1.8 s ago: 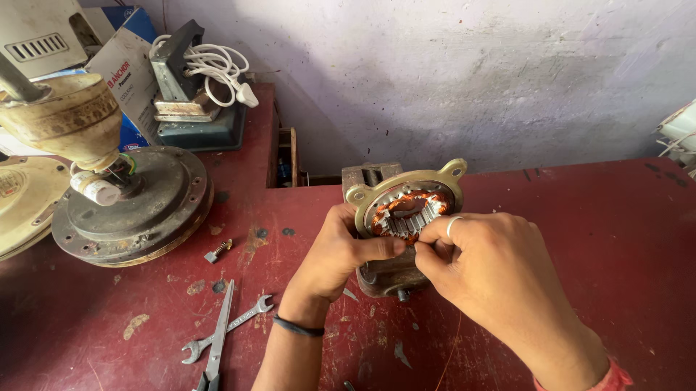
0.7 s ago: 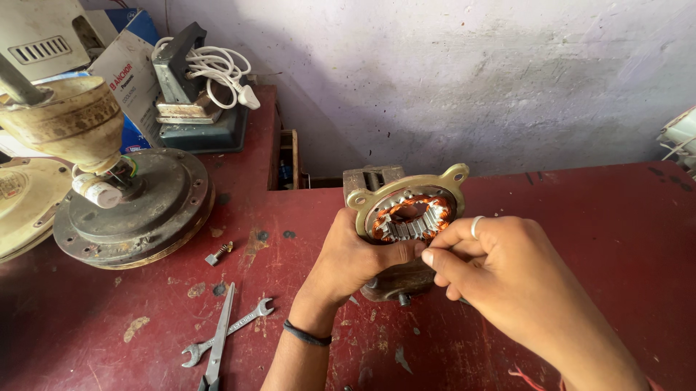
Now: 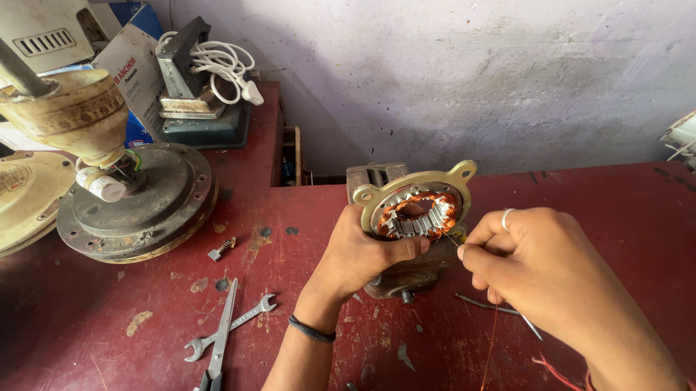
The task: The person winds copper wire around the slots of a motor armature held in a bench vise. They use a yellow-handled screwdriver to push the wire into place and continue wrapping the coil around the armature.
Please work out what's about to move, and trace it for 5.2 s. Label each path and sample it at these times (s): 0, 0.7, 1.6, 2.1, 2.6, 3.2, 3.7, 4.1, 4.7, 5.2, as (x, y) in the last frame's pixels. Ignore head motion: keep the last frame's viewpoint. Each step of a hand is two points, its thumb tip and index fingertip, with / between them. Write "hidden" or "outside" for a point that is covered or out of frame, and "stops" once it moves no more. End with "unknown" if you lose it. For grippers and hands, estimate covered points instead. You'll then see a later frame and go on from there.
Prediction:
loose strand of copper wire: (495, 313) (507, 320) (497, 298) stops
right hand: (464, 255)/(467, 256) (476, 272)/(484, 284) (439, 234)/(440, 184) (438, 237)/(444, 192) (435, 240)/(442, 192) (435, 242)/(441, 193) (438, 240)/(443, 194) (438, 240)/(440, 195) (491, 197)/(485, 186) (485, 274)/(491, 267)

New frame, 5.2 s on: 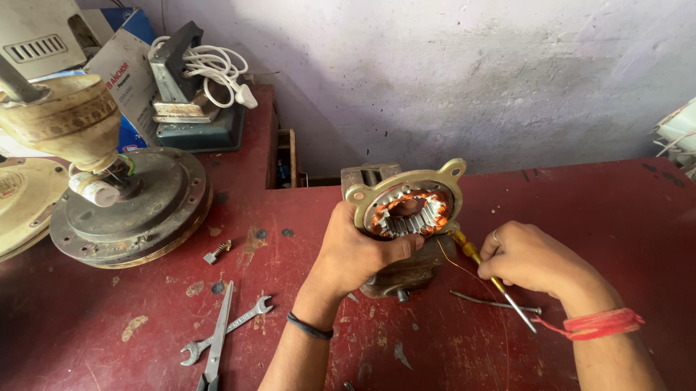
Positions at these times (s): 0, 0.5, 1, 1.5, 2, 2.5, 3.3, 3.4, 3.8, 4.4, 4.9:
yellow-handled screwdriver: (478, 262) (506, 147) (427, 136) (408, 152) (391, 154) (394, 148) (397, 145) (395, 147) (397, 147) (388, 147) (378, 150)
right hand: (480, 270)/(486, 263) (503, 176)/(499, 156) (432, 160)/(431, 144) (419, 164)/(412, 152) (436, 149)/(404, 152) (425, 164)/(405, 147) (430, 154)/(408, 146) (429, 153)/(405, 148) (433, 151)/(404, 150) (426, 159)/(398, 159) (423, 162)/(398, 168)

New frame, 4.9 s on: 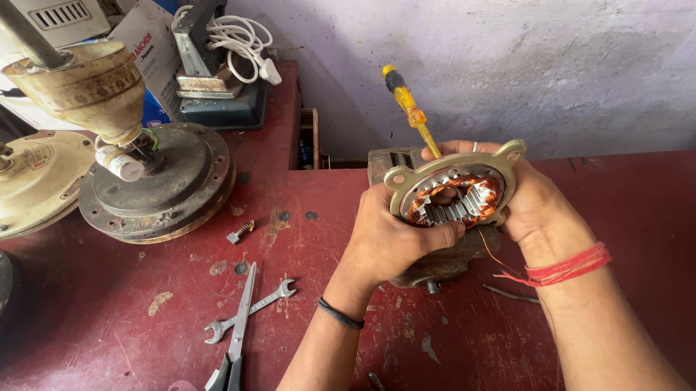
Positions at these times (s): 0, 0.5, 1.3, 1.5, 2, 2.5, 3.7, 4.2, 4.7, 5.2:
yellow-handled screwdriver: (423, 129) (434, 135) outside outside (556, 346) (552, 337) (509, 346) (504, 330) (499, 335) (566, 382)
left hand: (461, 232)/(455, 193) (460, 231)/(456, 191) (435, 204)/(449, 190) (434, 204)/(446, 198) (438, 203)/(454, 198) (433, 203)/(449, 198) (438, 214)/(449, 202) (436, 212)/(450, 198) (436, 213)/(447, 199) (460, 225)/(457, 193)
right hand: (464, 146)/(433, 153) (458, 149)/(440, 158) (691, 136)/outside (666, 234)/outside (485, 256)/(503, 266) (484, 253)/(501, 262) (461, 257)/(477, 265) (456, 254)/(466, 254) (456, 250)/(466, 253) (529, 284)/(546, 286)

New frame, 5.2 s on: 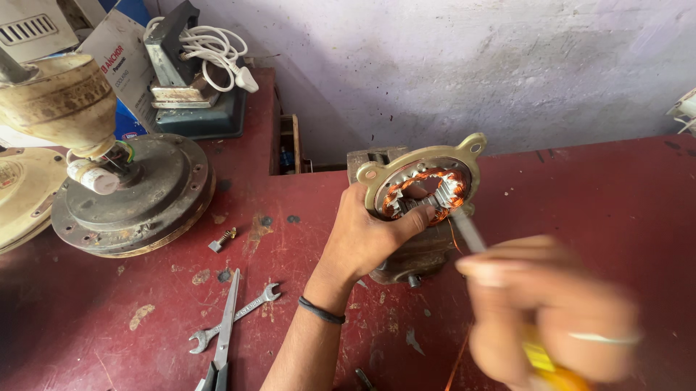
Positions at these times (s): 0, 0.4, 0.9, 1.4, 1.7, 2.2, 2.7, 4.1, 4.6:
yellow-handled screwdriver: (529, 350) (542, 193) (492, 228) (493, 234) stops
left hand: (431, 215)/(427, 186) (437, 227)/(419, 201) (439, 226)/(422, 198) (432, 231)/(433, 183) (437, 233)/(432, 187) (439, 228)/(434, 183) (443, 229)/(436, 176) (434, 227)/(425, 197) (437, 229)/(428, 196)
right hand: (491, 263)/(504, 263) (521, 198)/(539, 206) (489, 219)/(513, 190) (443, 215)/(442, 163) (449, 212)/(455, 158) (448, 213)/(456, 158) (444, 213)/(456, 165) (448, 215)/(466, 167) (450, 216)/(464, 166)

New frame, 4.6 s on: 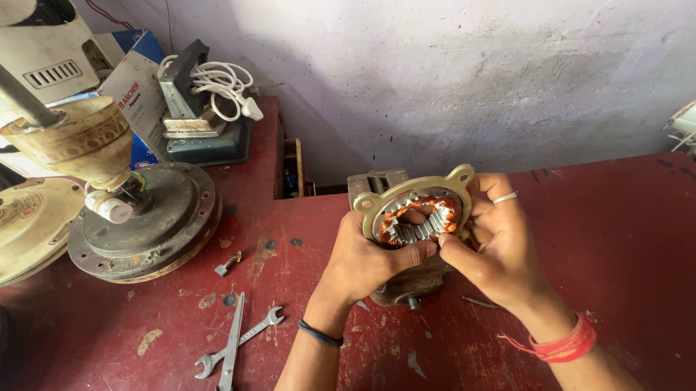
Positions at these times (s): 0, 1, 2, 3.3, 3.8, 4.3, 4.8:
loose strand of copper wire: (470, 321) (470, 321) (470, 321) (431, 292) (524, 348) (479, 324) (487, 317)
left hand: (433, 253)/(425, 220) (427, 251)/(425, 211) (429, 263)/(429, 212) (443, 252)/(418, 182) (431, 250)/(425, 203) (432, 247)/(432, 207) (407, 236)/(416, 195)
right hand: (446, 238)/(458, 191) (444, 240)/(458, 196) (490, 216)/(498, 214) (443, 333)/(444, 321) (459, 254)/(452, 252) (441, 240)/(446, 235) (462, 242)/(460, 228)

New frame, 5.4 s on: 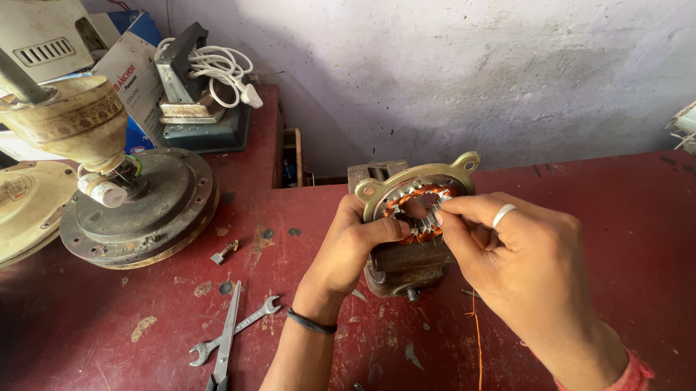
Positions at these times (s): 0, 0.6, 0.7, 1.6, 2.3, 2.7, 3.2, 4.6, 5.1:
loose strand of copper wire: (474, 306) (463, 312) (459, 311) (468, 308) (487, 305) (492, 302) (503, 306) (477, 305) (477, 305)
left hand: (402, 229)/(416, 216) (400, 227)/(421, 204) (399, 227)/(421, 203) (426, 240)/(425, 207) (433, 244)/(432, 202) (431, 241)/(428, 198) (433, 248)/(428, 210) stops
right hand: (442, 216)/(448, 202) (432, 258)/(439, 250) (431, 257)/(439, 250) (442, 263)/(450, 253) (442, 234)/(454, 250) (459, 242)/(474, 255) (469, 253)/(494, 272) (442, 235)/(464, 161) (442, 237)/(458, 183)

